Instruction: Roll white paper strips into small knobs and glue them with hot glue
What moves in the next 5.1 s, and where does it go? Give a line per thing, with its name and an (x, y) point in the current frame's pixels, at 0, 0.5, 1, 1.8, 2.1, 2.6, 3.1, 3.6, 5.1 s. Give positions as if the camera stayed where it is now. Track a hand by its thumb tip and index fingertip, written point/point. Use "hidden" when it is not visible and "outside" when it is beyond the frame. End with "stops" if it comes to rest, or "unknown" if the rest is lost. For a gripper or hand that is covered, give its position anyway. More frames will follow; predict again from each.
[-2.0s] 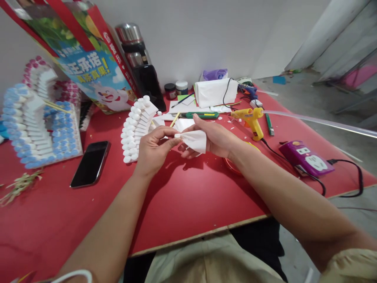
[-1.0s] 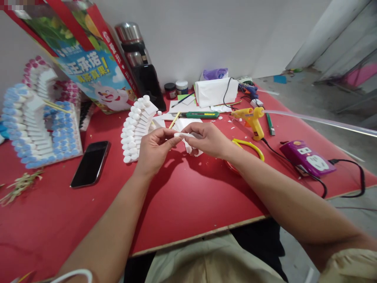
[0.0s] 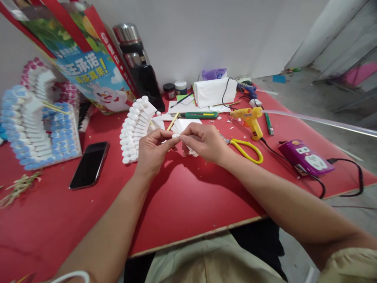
left hand: (183, 138)/(175, 137) (183, 141)/(176, 140) (188, 149)/(182, 140) (185, 141)/(187, 140) (184, 141)/(186, 141) (185, 143)/(183, 136) (181, 139)/(180, 135) (183, 141)/(183, 137) (186, 147)/(181, 140)
right hand: (180, 138)/(183, 143) (182, 142)/(184, 144) (185, 145)/(187, 148) (184, 139)/(189, 140) (184, 141)/(189, 144) (183, 142)/(188, 145) (188, 117)/(184, 132) (184, 132)/(183, 141) (183, 144)/(185, 147)

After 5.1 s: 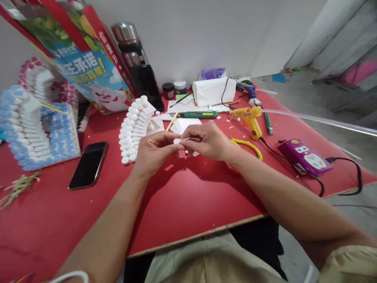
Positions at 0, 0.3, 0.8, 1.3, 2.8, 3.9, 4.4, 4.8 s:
rolled white paper strip: (179, 142) (181, 138) (186, 137) (180, 138) (181, 140) (179, 144) (179, 142) (179, 138)
left hand: (185, 146)/(181, 140) (182, 140)/(183, 134) (179, 137)/(183, 132) (179, 137)/(182, 133) (184, 141)/(181, 137) (185, 149)/(183, 146) (185, 146)/(184, 145) (182, 140)/(185, 137)
right hand: (182, 143)/(185, 147) (180, 139)/(184, 142) (186, 124)/(178, 135) (180, 133)/(179, 138) (181, 139)/(186, 143) (185, 146)/(186, 150) (182, 144)/(186, 148) (180, 139)/(187, 142)

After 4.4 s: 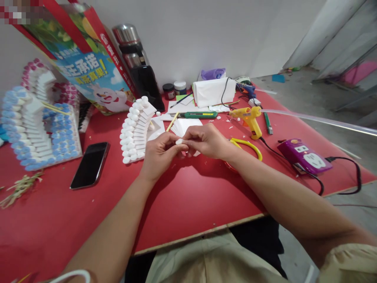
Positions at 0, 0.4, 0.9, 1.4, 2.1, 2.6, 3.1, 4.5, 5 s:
left hand: (185, 146)/(184, 145) (182, 140)/(186, 137) (185, 141)/(184, 143) (182, 142)/(182, 139) (179, 142)/(179, 135) (182, 144)/(178, 141) (183, 140)/(184, 135) (179, 143)/(181, 143) (178, 141)/(177, 143)
right hand: (182, 144)/(186, 148) (181, 139)/(187, 142) (186, 142)/(185, 144) (183, 142)/(184, 142) (181, 137)/(183, 135) (180, 140)/(183, 142) (180, 138)/(183, 141) (227, 144)/(233, 153) (242, 129)/(250, 133)

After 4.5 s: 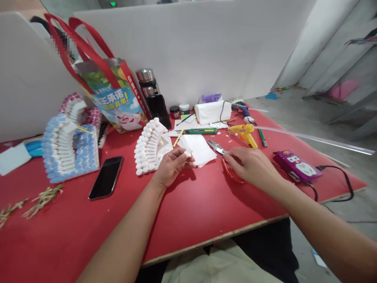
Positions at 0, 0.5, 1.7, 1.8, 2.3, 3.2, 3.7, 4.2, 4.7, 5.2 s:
yellow hot glue gun: (245, 133) (244, 132) (207, 143) (206, 143) (205, 144) (205, 145) (205, 145) (206, 144) (227, 125) (249, 135)
left hand: (188, 155)/(189, 154) (187, 152)/(185, 155) (180, 148)/(180, 150) (180, 148)/(179, 150) (181, 148)/(180, 150) (181, 149)/(180, 150) (180, 148)/(179, 150) (182, 149)/(180, 151) (184, 149)/(181, 151) (186, 150)/(184, 152)
right hand: (228, 155)/(234, 163) (241, 142)/(249, 145) (199, 151)/(206, 162) (198, 152)/(205, 163) (198, 152)/(206, 163) (197, 153)/(206, 163) (198, 154)/(208, 164) (199, 151)/(208, 161) (218, 133)/(223, 141) (238, 141)/(243, 151)

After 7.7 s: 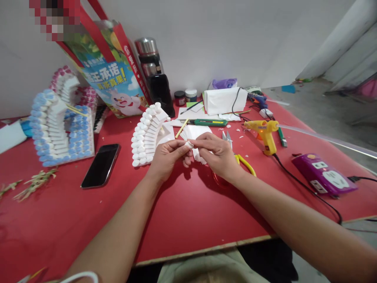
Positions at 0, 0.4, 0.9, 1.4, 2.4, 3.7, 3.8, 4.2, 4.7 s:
rolled white paper strip: (190, 147) (190, 147) (191, 147) (192, 150) (190, 148) (194, 148) (194, 148) (195, 150) (198, 152)
left hand: (192, 146)/(191, 151) (193, 148)/(191, 151) (193, 149)/(189, 151) (193, 149)/(189, 157) (190, 144)/(188, 152) (193, 147)/(195, 139) (194, 147)/(196, 139) (195, 149)/(196, 143) (195, 152)/(199, 143)
right hand: (203, 149)/(187, 144) (204, 149)/(187, 146) (202, 151)/(188, 146) (198, 155)/(193, 154) (197, 155)/(187, 143) (195, 145)/(198, 144) (193, 146)/(197, 146) (196, 146)/(198, 147) (199, 147)/(200, 150)

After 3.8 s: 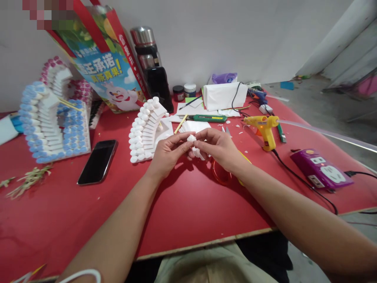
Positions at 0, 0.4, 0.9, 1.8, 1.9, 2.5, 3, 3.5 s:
rolled white paper strip: (193, 143) (194, 146) (197, 148) (196, 146) (196, 147) (196, 145) (190, 138) (189, 137)
left hand: (193, 143)/(195, 135) (194, 145)/(195, 138) (195, 147)/(199, 139) (197, 147)/(194, 140) (197, 148)/(195, 140) (197, 147)/(196, 138) (191, 143)/(189, 133) (188, 141)/(188, 132)
right hand: (192, 142)/(196, 141) (196, 142)/(197, 142) (198, 143)/(199, 146) (197, 140)/(203, 145) (197, 142)/(201, 145) (198, 141)/(204, 144) (221, 147)/(234, 157) (256, 137)/(267, 139)

